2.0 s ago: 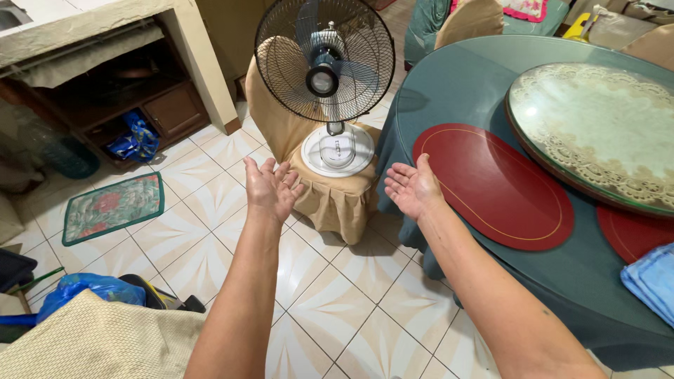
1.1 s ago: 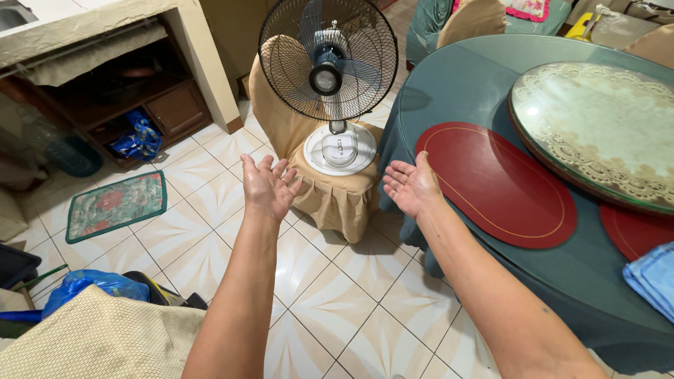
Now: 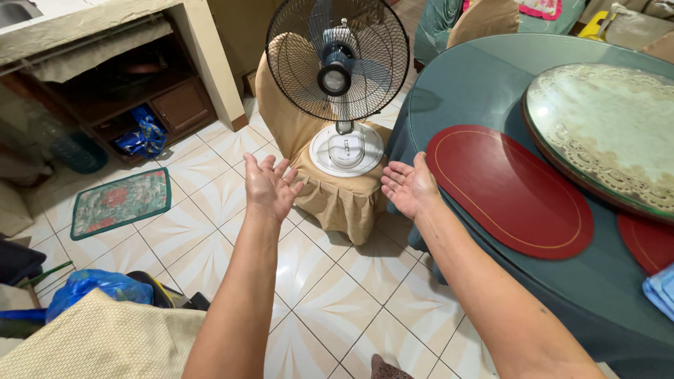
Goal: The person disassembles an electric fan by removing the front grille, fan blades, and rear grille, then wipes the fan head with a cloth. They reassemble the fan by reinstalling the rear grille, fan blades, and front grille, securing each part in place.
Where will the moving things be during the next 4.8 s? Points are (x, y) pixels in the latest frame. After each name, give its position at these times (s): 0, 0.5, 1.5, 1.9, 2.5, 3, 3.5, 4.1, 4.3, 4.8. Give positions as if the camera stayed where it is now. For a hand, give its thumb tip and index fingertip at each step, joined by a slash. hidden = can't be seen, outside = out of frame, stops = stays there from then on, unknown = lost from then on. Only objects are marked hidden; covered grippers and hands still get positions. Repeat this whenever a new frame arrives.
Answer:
black wire front fan grille: (335, 75) (335, 75) (335, 75) (335, 75) (333, 72) (330, 77) (330, 106) (324, 103) (328, 104) (354, 111)
fan head with black rear grille: (340, 41) (340, 41) (340, 41) (340, 41) (344, 55) (344, 57) (340, 46) (340, 46) (340, 46) (344, 60)
left hand: (245, 155)/(272, 157) (291, 136)/(298, 144) (336, 119)/(348, 123) (367, 62)/(370, 52) (403, 43)/(402, 43) (399, 42)/(399, 42) (377, 138)/(382, 143) (325, 126)/(337, 125) (326, 135)/(334, 135) (302, 129)/(316, 126)
right hand: (423, 152)/(390, 165) (405, 133)/(382, 144) (405, 117)/(395, 118) (428, 87)/(427, 88) (417, 57)/(413, 71) (427, 70)/(419, 80) (403, 134)/(396, 133) (384, 120)/(379, 117) (382, 122)/(375, 117) (370, 129)/(352, 123)

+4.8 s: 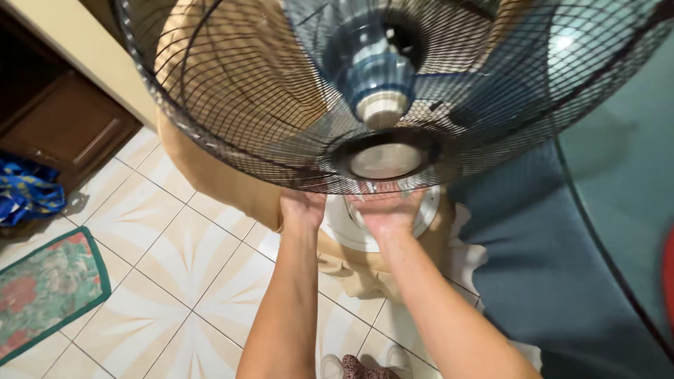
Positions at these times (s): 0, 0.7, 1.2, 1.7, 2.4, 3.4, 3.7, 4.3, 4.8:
black wire front fan grille: (384, 132) (398, 127) (395, 128) (400, 142) (386, 147) (387, 146) (383, 147) (385, 160) (387, 169)
fan head with black rear grille: (379, 37) (379, 41) (383, 38) (394, 66) (374, 71) (375, 71) (381, 67) stops
left hand: (283, 172)/(307, 158) (278, 160)/(297, 149) (265, 167)/(276, 161) (203, 128)/(218, 118) (214, 114)/(218, 119) (205, 70)/(207, 70) (199, 124)/(187, 125) (213, 148)/(217, 130) (214, 177)/(221, 162)
right hand: (428, 174)/(383, 155) (420, 165)/(381, 147) (429, 157)/(399, 134) (478, 186)/(450, 185) (358, 52)/outside (567, 71)/(572, 67) (558, 109)/(561, 100) (565, 124)/(556, 122) (576, 130)/(565, 128)

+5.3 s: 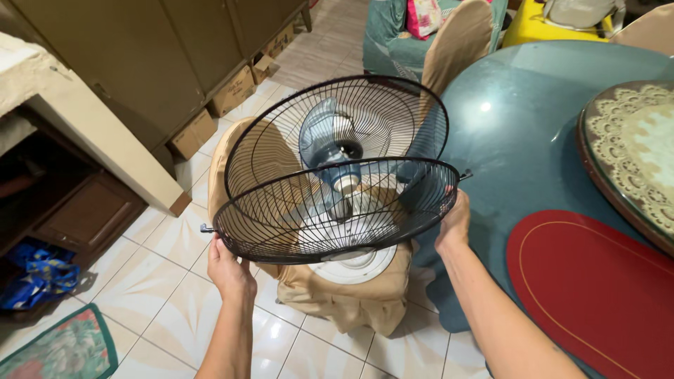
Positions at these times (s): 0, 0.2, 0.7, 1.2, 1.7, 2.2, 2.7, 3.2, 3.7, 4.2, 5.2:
black wire front fan grille: (342, 223) (348, 230) (395, 238) (568, 245) (658, 193) outside (666, 164) stops
left hand: (219, 240)/(220, 229) (217, 248)/(226, 244) (247, 258)/(262, 245) (410, 239)/(409, 215) (560, 146)/(566, 132) (591, 139)/(593, 124) (549, 120)/(529, 122) (497, 130)/(503, 149) (329, 196)/(331, 201) (331, 183)/(332, 173) (329, 177)/(332, 170)
right hand: (448, 188)/(439, 192) (473, 185)/(466, 185) (589, 173)/(567, 170) outside outside outside outside (577, 119)/(567, 117) (382, 180)/(377, 185) (353, 190)/(340, 199) (345, 184)/(348, 194)

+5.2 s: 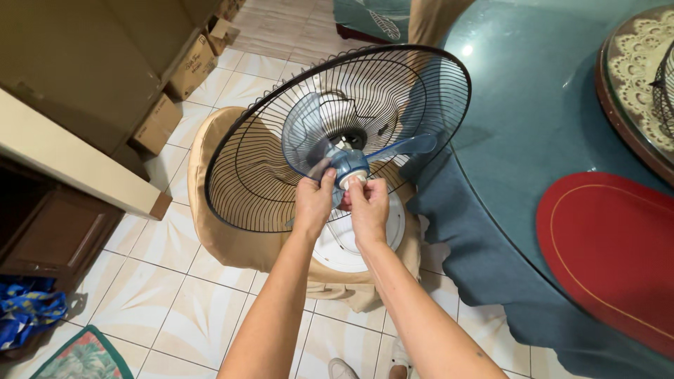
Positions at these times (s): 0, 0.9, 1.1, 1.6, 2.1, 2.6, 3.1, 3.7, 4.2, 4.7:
right hand: (354, 177)/(358, 186) (364, 180)/(358, 187) (377, 178)/(349, 194) (345, 191)/(363, 179) (357, 186)/(368, 183) (367, 184)/(361, 188) (369, 177)/(352, 191) (370, 174)/(348, 193) (352, 181)/(358, 185) (367, 178)/(360, 184)

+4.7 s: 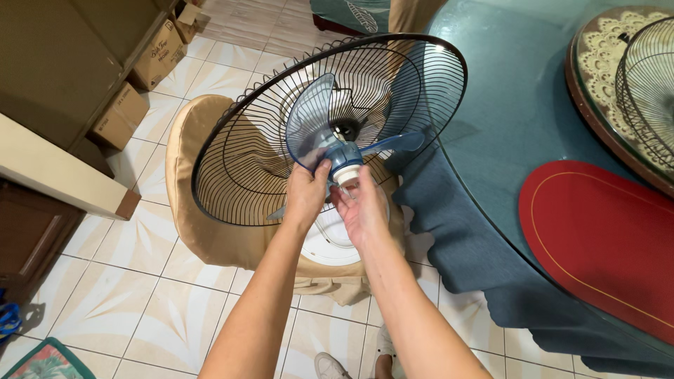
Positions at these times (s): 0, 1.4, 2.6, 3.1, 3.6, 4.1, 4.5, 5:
translucent blue fan blades: (343, 158) (345, 158) (339, 157) (339, 161) (339, 161) (339, 161) (343, 158) (344, 173)
round white blade cap: (348, 176) (349, 176) (380, 178) (447, 167) (476, 175) (483, 168) stops
left hand: (327, 161)/(325, 150) (328, 160)/(327, 149) (322, 161)/(309, 155) (397, 198)/(398, 195) (463, 199)/(455, 177) (328, 189)/(318, 189) (340, 172)/(319, 155) (348, 186)/(325, 166)
right hand: (363, 172)/(354, 178) (362, 171)/(349, 175) (385, 183)/(376, 178) (447, 172)/(451, 170) (479, 179)/(483, 176) (362, 174)/(356, 178) (363, 153)/(348, 165) (368, 168)/(348, 172)

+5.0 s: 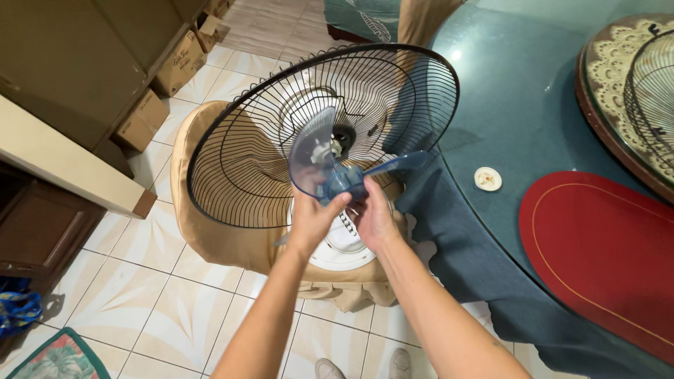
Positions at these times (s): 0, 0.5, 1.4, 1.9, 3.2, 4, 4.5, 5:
translucent blue fan blades: (343, 183) (434, 163) outside outside outside hidden hidden hidden
fan head with black rear grille: (329, 135) (329, 135) (329, 135) (329, 135) (329, 135) (329, 135) (329, 135) (340, 154)
white grille lock nut: (325, 151) (325, 151) (325, 151) (325, 151) (325, 151) (336, 173) (339, 167) (342, 169)
left hand: (349, 195)/(326, 175) (422, 181)/(407, 150) outside outside (449, 136)/(455, 141) (312, 174)/(318, 177) (320, 163)/(315, 182) (327, 163)/(322, 171)
right hand: (370, 177)/(350, 180) (439, 168)/(436, 167) outside outside (461, 132)/(456, 136) (330, 166)/(330, 173) (328, 166)/(330, 171) (332, 162)/(331, 167)

